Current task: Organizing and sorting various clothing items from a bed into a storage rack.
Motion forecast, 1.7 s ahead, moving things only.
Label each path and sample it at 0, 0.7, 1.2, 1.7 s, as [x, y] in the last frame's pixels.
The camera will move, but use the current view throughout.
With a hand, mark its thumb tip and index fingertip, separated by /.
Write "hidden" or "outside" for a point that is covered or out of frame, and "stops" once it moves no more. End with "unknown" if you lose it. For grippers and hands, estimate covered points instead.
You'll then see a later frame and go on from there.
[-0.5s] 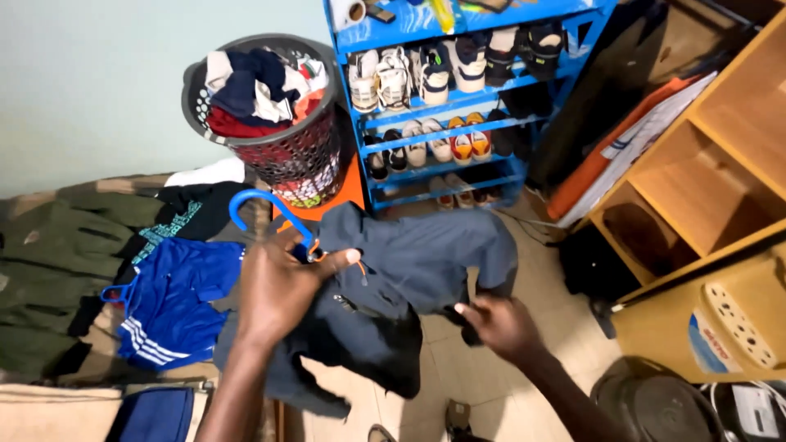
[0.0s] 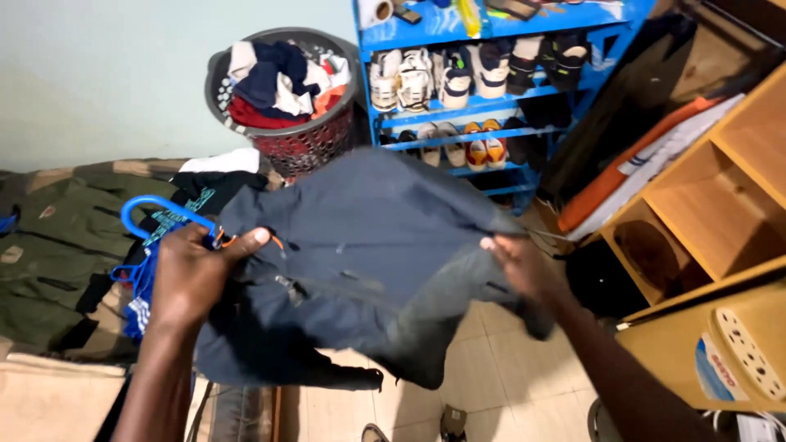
dark gray jacket on a blue hanger: [366, 264] [358, 267] [364, 297] [382, 308]
left hand: [270, 241]/[240, 258] [266, 225]/[242, 240] [374, 264]/[337, 253] [356, 306]/[344, 273]
right hand: [485, 240]/[495, 255] [498, 274]/[505, 273] [419, 259]/[426, 217] [424, 296]/[423, 268]

